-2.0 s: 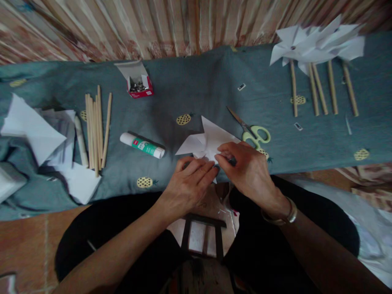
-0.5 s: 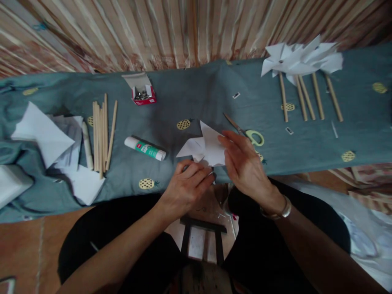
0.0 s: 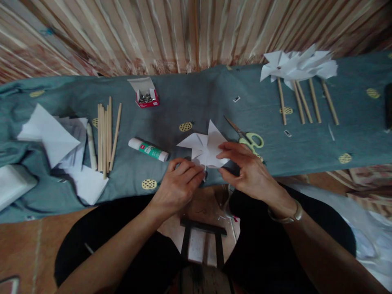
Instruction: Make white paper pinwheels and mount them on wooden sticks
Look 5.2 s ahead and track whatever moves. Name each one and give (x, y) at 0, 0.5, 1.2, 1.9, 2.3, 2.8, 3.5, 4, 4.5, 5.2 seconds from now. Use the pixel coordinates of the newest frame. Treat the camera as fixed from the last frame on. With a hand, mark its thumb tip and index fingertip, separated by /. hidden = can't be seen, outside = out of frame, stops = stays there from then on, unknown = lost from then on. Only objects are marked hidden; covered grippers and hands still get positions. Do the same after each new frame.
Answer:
green and white glue stick: (148, 149) (148, 149) (148, 149) (159, 144) (210, 158) (228, 143) (221, 147) (230, 139) (224, 140) (228, 142)
white glue stick cap: (134, 143) (134, 143) (134, 143) (143, 153) (188, 166) hidden hidden hidden hidden hidden
left hand: (202, 178)/(206, 176) (206, 180)/(212, 173) (204, 186)/(207, 175) (155, 154)/(156, 143) (202, 170)/(202, 155) (200, 173)/(204, 161) (203, 177)/(207, 169) (204, 177)/(207, 169) (205, 177)/(208, 170) (201, 176)/(206, 169)
right hand: (222, 167)/(217, 160) (217, 163)/(215, 164) (215, 156)/(212, 157) (217, 147)/(213, 143) (213, 157)/(214, 151) (218, 150)/(224, 141) (212, 153)/(216, 146) (223, 140)/(229, 137) (214, 146)/(221, 140) (219, 143)/(226, 140)

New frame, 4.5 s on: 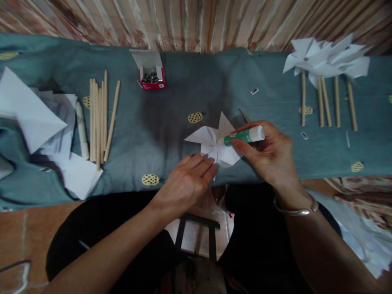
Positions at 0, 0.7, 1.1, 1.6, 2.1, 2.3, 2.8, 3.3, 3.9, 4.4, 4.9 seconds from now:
green and white glue stick: (242, 137) (247, 139) (236, 143) (249, 132) (231, 152) (229, 153) (223, 159) (171, 130) (159, 133) stops
white glue stick cap: hidden hidden hidden hidden (195, 160) (195, 161) (201, 164) (153, 143) (145, 143) stops
left hand: (214, 176)/(217, 168) (211, 175)/(216, 167) (213, 179)/(218, 172) (216, 179)/(221, 171) (210, 166)/(209, 148) (208, 167)/(207, 146) (209, 171)/(215, 152) (168, 143)/(166, 131) (194, 164)/(207, 146) (215, 174)/(227, 164) (217, 174)/(229, 167)
right hand: (229, 142)/(236, 136) (236, 140)/(244, 137) (224, 148)/(231, 142) (252, 125)/(250, 132) (238, 153)/(235, 145) (234, 154)/(232, 146) (225, 161)/(223, 152) (247, 151)/(242, 142) (230, 161)/(228, 162) (228, 154)/(227, 157) (228, 154)/(226, 157)

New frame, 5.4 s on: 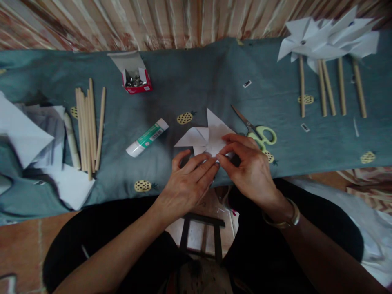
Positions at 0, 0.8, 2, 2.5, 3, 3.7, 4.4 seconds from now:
white paper pinwheel: (208, 140) (208, 141) (212, 132) (210, 135) (200, 148) (199, 147) (200, 153)
left hand: (212, 176)/(220, 167) (213, 177)/(220, 167) (215, 178)/(220, 169) (194, 164)/(203, 155) (201, 177)/(205, 166) (206, 175)/(208, 174) (198, 180)/(200, 182)
right hand: (221, 155)/(220, 157) (222, 155)/(215, 151) (236, 147)/(223, 133) (236, 142)/(228, 121) (229, 157)/(230, 162) (232, 164)/(222, 159) (215, 190)/(212, 165)

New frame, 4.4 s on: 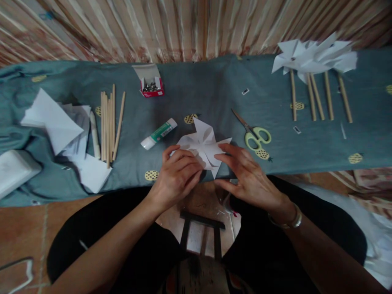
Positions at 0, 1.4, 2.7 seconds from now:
white paper pinwheel: (204, 147) (196, 149) (195, 149)
left hand: (202, 170)/(203, 171) (197, 178)/(203, 176) (203, 179)/(206, 179)
right hand: (215, 180)/(214, 158) (213, 157)/(211, 161) (213, 156)/(209, 161)

